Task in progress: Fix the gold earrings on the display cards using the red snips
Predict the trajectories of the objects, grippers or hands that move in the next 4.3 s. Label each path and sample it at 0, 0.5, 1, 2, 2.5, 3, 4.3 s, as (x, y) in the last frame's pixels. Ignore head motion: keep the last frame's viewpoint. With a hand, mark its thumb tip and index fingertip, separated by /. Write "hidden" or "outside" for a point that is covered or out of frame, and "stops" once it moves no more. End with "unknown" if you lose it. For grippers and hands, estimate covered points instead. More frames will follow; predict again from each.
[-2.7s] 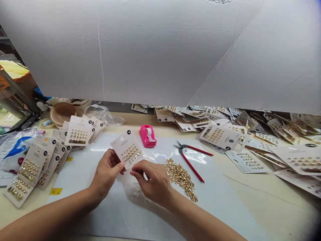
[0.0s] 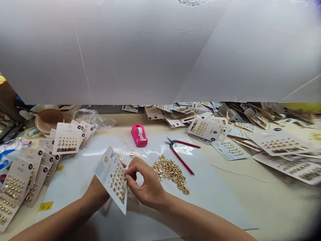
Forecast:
white display card with gold earrings: (112, 179) (106, 183) (116, 182) (107, 178) (107, 177) (108, 178) (106, 174)
red-handled snips: (181, 150) (181, 150) (181, 150) (181, 150) (181, 150) (184, 148) (183, 157)
left hand: (126, 176)/(127, 168) (109, 164)/(121, 172) (124, 170)/(124, 170) (123, 173)/(128, 170) (122, 173)/(128, 170) (123, 174)/(128, 170) (119, 171)/(125, 167)
right hand: (129, 175)/(129, 179) (161, 153)/(158, 154) (131, 176)/(124, 176) (177, 155)/(180, 141) (167, 153)/(163, 156) (171, 148)/(167, 148) (181, 166)/(181, 155)

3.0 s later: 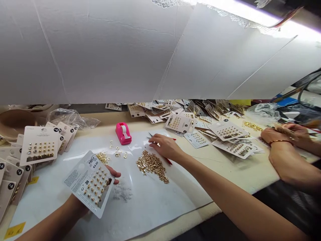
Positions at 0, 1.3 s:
red-handled snips: (161, 144) (161, 152)
right hand: (152, 143)/(149, 143) (161, 159)/(160, 149)

